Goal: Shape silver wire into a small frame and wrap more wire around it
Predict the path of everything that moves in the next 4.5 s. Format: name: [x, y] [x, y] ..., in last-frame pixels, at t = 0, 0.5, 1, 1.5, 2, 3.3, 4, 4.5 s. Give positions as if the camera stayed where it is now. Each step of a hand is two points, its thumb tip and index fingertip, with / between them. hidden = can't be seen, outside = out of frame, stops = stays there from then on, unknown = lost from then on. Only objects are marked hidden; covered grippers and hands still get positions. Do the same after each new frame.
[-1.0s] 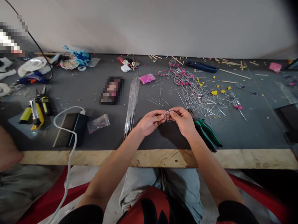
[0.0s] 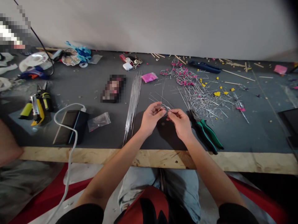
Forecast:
small silver wire frame: [167, 111] [167, 114] [169, 117] [171, 113] [171, 113] [167, 111] stops
left hand: [165, 111]/[162, 104] [166, 116]/[165, 114] [169, 124]/[168, 118] [169, 120]/[170, 105] [169, 120]/[170, 105] [164, 117]/[166, 104] stops
right hand: [169, 113]/[169, 112] [167, 116]/[166, 117] [171, 113]/[169, 114] [175, 111]/[175, 112] [174, 110]/[173, 111] [170, 112]/[169, 108] [169, 112]/[167, 109] [167, 112]/[166, 110]

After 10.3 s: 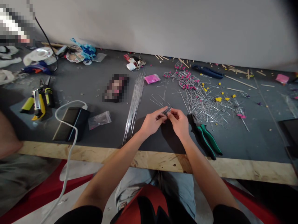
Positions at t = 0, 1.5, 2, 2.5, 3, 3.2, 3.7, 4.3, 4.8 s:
small silver wire frame: [167, 112] [167, 112] [166, 113] [167, 114] [167, 117] [166, 117] [167, 118] [167, 119] [166, 121]
left hand: [166, 118]/[167, 107] [165, 117]/[168, 107] [165, 117]/[166, 107] [165, 119]/[167, 108] [164, 121]/[168, 111] [164, 122]/[167, 111] [163, 122]/[166, 112] [164, 122]/[167, 114] [164, 124]/[167, 116]
right hand: [169, 113]/[170, 110] [170, 112]/[171, 111] [170, 114]/[170, 112] [170, 116]/[170, 115] [170, 119]/[170, 119] [170, 120]/[170, 120] [171, 123]/[169, 121] [172, 121]/[170, 122] [170, 121]/[170, 124]

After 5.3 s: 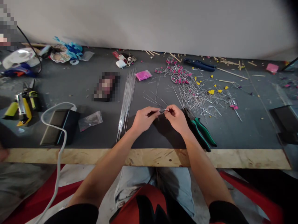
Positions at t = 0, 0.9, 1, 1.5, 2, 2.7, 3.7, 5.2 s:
left hand: [159, 113]/[160, 111] [157, 114]/[158, 111] [157, 115]/[157, 112] [157, 112]/[156, 109] [160, 118]/[161, 115] [160, 115]/[161, 109] [162, 116]/[162, 111] [162, 118]/[163, 116]
right hand: [165, 112]/[165, 112] [164, 116]/[162, 118] [164, 117]/[162, 119] [164, 114]/[162, 114] [164, 113]/[164, 114] [162, 113]/[161, 112] [164, 110]/[163, 113] [166, 113]/[164, 111]

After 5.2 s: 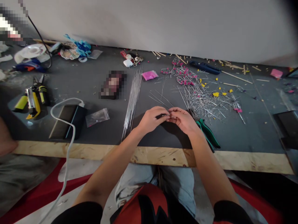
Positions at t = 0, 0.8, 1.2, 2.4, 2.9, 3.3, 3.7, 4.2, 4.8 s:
small silver wire frame: [169, 116] [167, 124] [167, 124] [165, 116] [169, 115] [179, 138] [176, 144] [177, 160] [166, 142]
green-handled pliers: [202, 126] [202, 126] [202, 126] [202, 126] [202, 126] [205, 143] [209, 163] [200, 177] [200, 140]
left hand: [169, 117]/[170, 116] [171, 120]/[170, 121] [171, 121]/[170, 122] [165, 111]/[164, 110] [167, 112]/[166, 111] [175, 136]/[173, 131] [170, 144]/[171, 140] [174, 157]/[176, 155] [164, 140]/[163, 136]
right hand: [172, 113]/[170, 111] [172, 126]/[170, 125] [170, 128]/[170, 127] [170, 117]/[168, 113] [192, 120]/[197, 114] unknown

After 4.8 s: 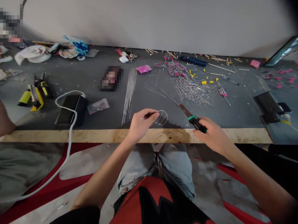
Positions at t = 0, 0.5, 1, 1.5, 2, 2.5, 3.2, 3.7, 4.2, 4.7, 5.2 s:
small silver wire frame: [161, 117] [163, 115] [165, 107] [164, 109] [164, 110] [164, 111] [162, 108] [160, 101] [163, 99] [162, 97] [161, 98]
green-handled pliers: [192, 119] [186, 112] [191, 113] stops
left hand: [159, 114]/[159, 113] [161, 109]/[161, 112] [164, 109]/[165, 109] [162, 110]/[163, 111] [161, 111]/[162, 112] [160, 111]/[162, 111] [160, 110]/[161, 109] [157, 100]/[158, 96] [161, 97]/[163, 94] [160, 99]/[163, 93] [159, 100]/[160, 99]
right hand: [194, 130]/[194, 129] [177, 118]/[175, 105] [165, 110]/[164, 111] [165, 112]/[164, 112] [167, 112]/[166, 113] [167, 112]/[166, 114] [164, 110]/[164, 109] [161, 98]/[158, 98] [165, 94]/[163, 96] [164, 95]/[162, 97] [163, 96]/[161, 98]

